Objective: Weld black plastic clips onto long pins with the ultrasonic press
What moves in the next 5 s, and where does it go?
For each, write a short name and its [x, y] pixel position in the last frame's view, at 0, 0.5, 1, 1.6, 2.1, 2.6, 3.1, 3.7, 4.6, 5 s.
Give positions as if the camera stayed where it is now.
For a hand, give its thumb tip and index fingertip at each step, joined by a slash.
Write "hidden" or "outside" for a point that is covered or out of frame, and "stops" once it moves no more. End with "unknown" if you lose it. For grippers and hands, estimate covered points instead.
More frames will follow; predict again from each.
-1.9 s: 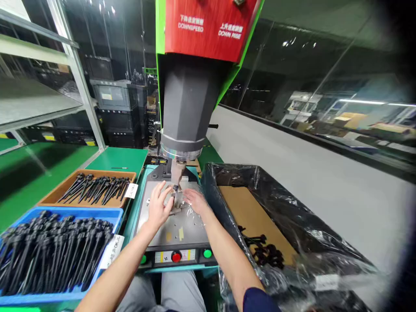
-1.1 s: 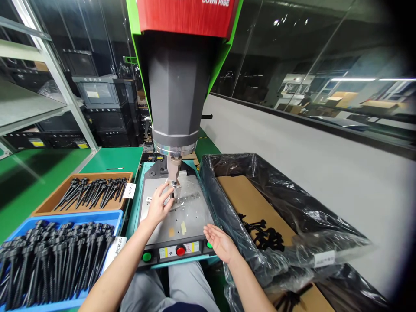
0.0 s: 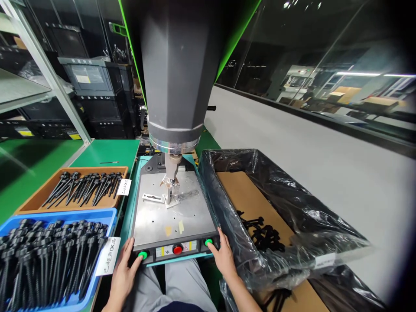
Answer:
clear plastic film sheet: [178, 186] [178, 186] [178, 186] [178, 191] [178, 189] [173, 190] [167, 189] [171, 186] [177, 190] [177, 190]
long black pin with clip: [170, 192] [170, 192] [170, 192] [170, 192] [170, 192] [170, 189] [163, 236] [176, 232] [115, 255] outside
left hand: [140, 254]/[134, 237] [140, 253]/[134, 236] [159, 245]/[160, 234] [182, 210]/[183, 207] [185, 203]/[183, 199] [165, 195]/[164, 190] [149, 182]/[150, 177] [139, 171]/[139, 168] [127, 263]/[126, 265] outside
right hand: [211, 241]/[217, 227] [209, 242]/[218, 226] [209, 242]/[218, 227] [212, 246]/[211, 244] [176, 206]/[175, 199] [172, 182]/[170, 178] [169, 209]/[169, 209] [172, 219]/[172, 217] [149, 239]/[149, 222] [155, 243]/[154, 237]

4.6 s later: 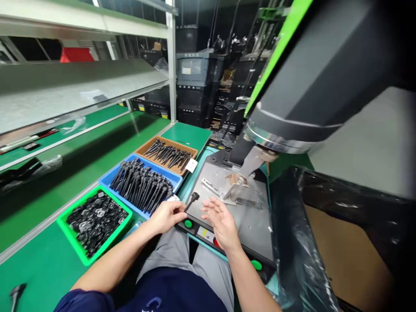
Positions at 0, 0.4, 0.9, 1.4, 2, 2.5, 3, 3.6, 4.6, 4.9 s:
clear plastic film sheet: [240, 190] [240, 190] [240, 190] [240, 190] [240, 190] [241, 192] [234, 192] [234, 185] [242, 177] [236, 177]
long black pin with clip: [190, 203] [121, 181] [126, 181] hidden hidden hidden hidden hidden hidden hidden
left hand: [187, 216]/[186, 217] [126, 184]/[125, 183] [134, 185]/[130, 186] [149, 186]/[148, 183] [250, 216]/[244, 204] [230, 181]/[230, 182] [218, 180]/[220, 180] [216, 158]/[222, 168] [227, 150]/[224, 151] [223, 148]/[220, 149]
right hand: [209, 211]/[210, 199] [211, 217]/[209, 213] [218, 223]/[215, 220] [240, 225]/[240, 222] [239, 222]/[242, 215] [244, 211]/[246, 203] [266, 212]/[259, 208] [285, 208]/[273, 209] [277, 209]/[272, 205] [265, 210]/[263, 209]

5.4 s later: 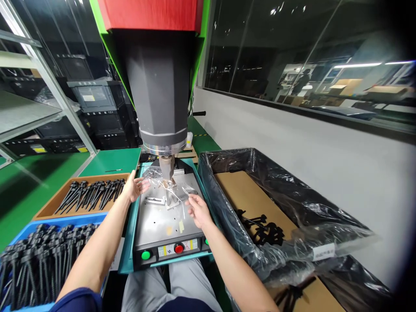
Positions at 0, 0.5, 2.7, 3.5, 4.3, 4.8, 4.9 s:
left hand: [135, 171]/[145, 177] [149, 192]/[146, 190] [156, 168]/[154, 163] [138, 179]/[136, 178] [152, 208]/[158, 201] [146, 210]/[148, 209] [146, 212]/[148, 211]
right hand: [188, 197]/[189, 196] [195, 184]/[189, 191] [182, 170]/[184, 172] [193, 169]/[195, 171] [192, 196]/[192, 191] [195, 190]/[196, 186] [196, 190]/[196, 186]

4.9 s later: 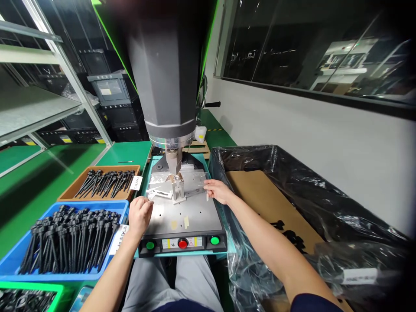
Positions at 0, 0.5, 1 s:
left hand: [152, 204]/[154, 204] [154, 208]/[156, 210] [154, 212]/[157, 212]

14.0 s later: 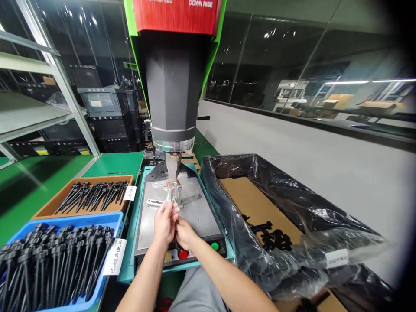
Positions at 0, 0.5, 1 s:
right hand: [169, 217]/[166, 218] [178, 198]/[178, 193] [178, 190]/[178, 186]

